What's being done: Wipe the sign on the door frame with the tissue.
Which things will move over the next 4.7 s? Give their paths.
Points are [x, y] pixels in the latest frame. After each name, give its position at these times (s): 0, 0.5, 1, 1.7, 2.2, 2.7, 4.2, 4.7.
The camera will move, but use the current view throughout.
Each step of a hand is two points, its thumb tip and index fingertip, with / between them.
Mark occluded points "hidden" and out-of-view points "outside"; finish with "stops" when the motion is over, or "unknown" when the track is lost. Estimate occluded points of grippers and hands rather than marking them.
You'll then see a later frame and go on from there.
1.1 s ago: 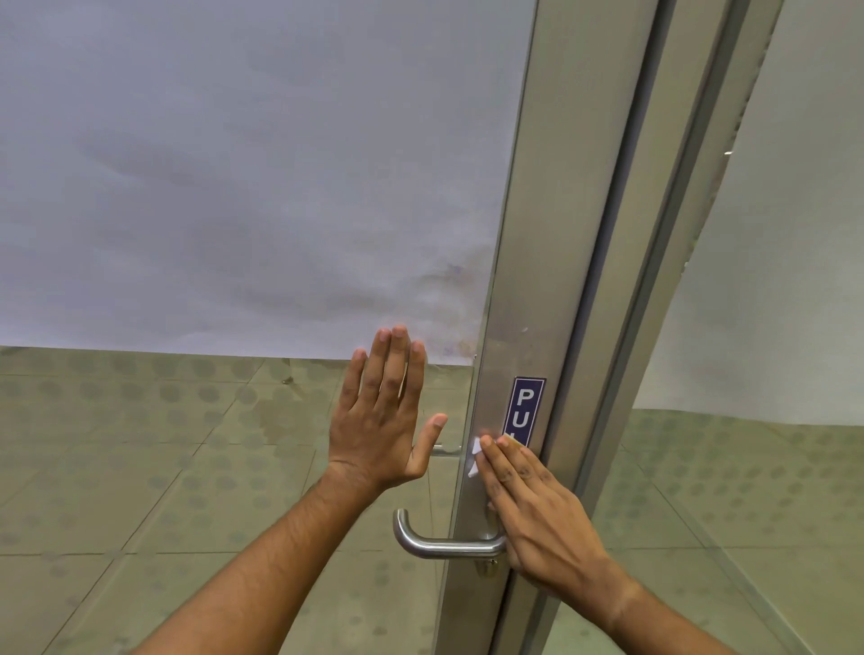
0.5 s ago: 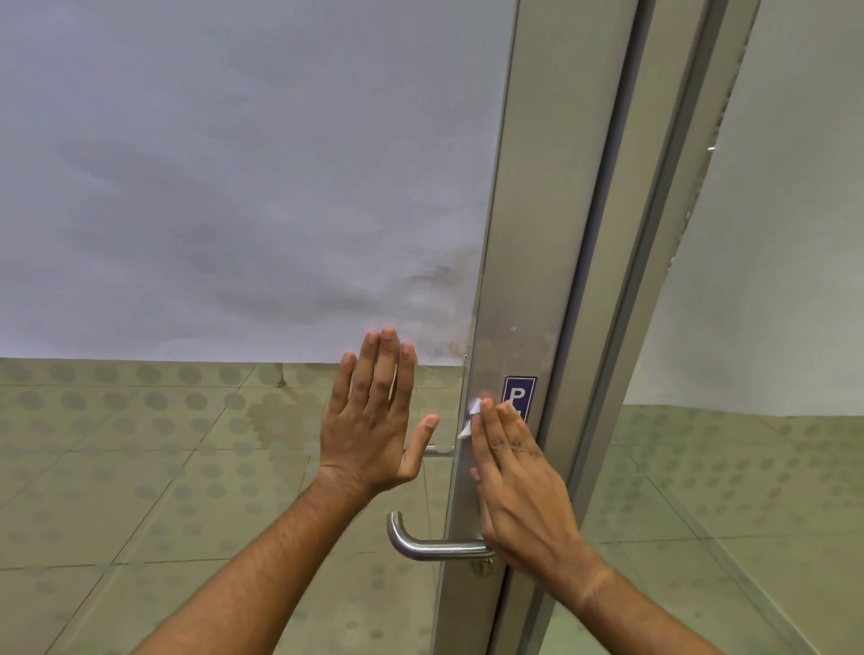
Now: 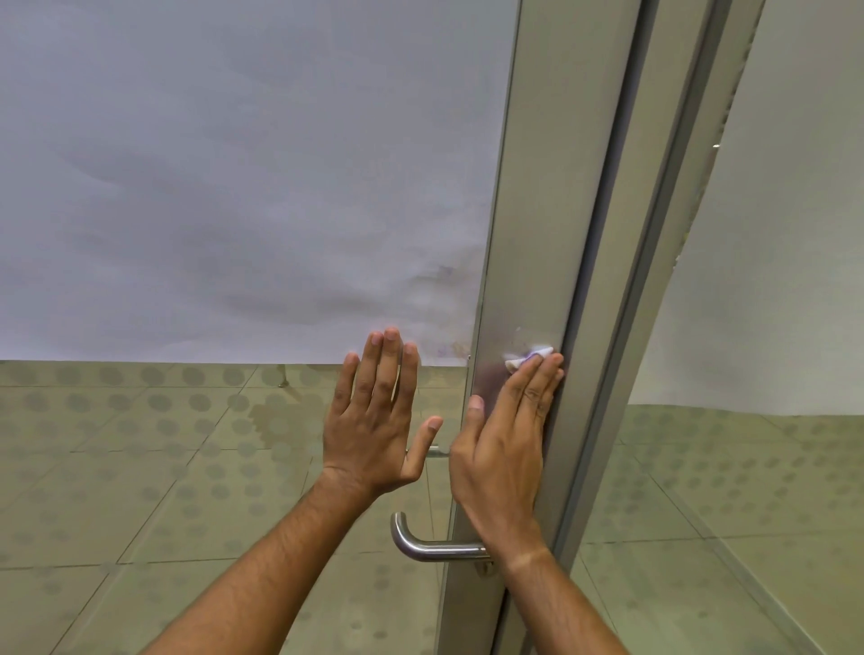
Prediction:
small white and purple tissue: [529, 357] [513, 366] [480, 443] [480, 468] [477, 398] [529, 360] [473, 478] [326, 541]
left hand: [434, 408]/[405, 336] [435, 408]/[405, 336] [435, 408]/[404, 335] [434, 409]/[404, 336] [435, 409]/[406, 337] [434, 408]/[403, 336] [412, 464]/[381, 387] [291, 604]/[244, 519]
right hand: [475, 396]/[539, 353] [503, 430]/[520, 366] [519, 491]/[487, 435] [516, 497]/[491, 454] [513, 445]/[491, 390] [477, 423]/[538, 358] [513, 512]/[481, 469] [372, 566]/[328, 531]

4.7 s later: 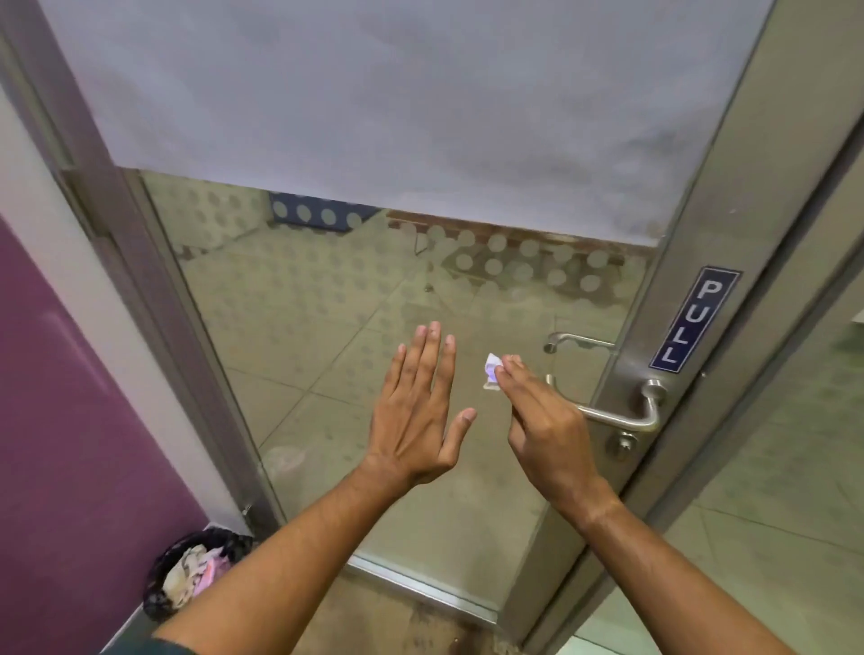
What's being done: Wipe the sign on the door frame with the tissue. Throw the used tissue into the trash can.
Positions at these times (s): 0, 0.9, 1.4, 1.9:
small white and purple tissue: [493, 371] [151, 451] [127, 506] [119, 512]
left hand: [462, 406]/[436, 339] [122, 494]/[81, 448] [86, 541]/[42, 518] [96, 546]/[44, 533]
right hand: [525, 401]/[496, 364] [182, 464]/[157, 447] [148, 520]/[130, 502] [126, 521]/[124, 499]

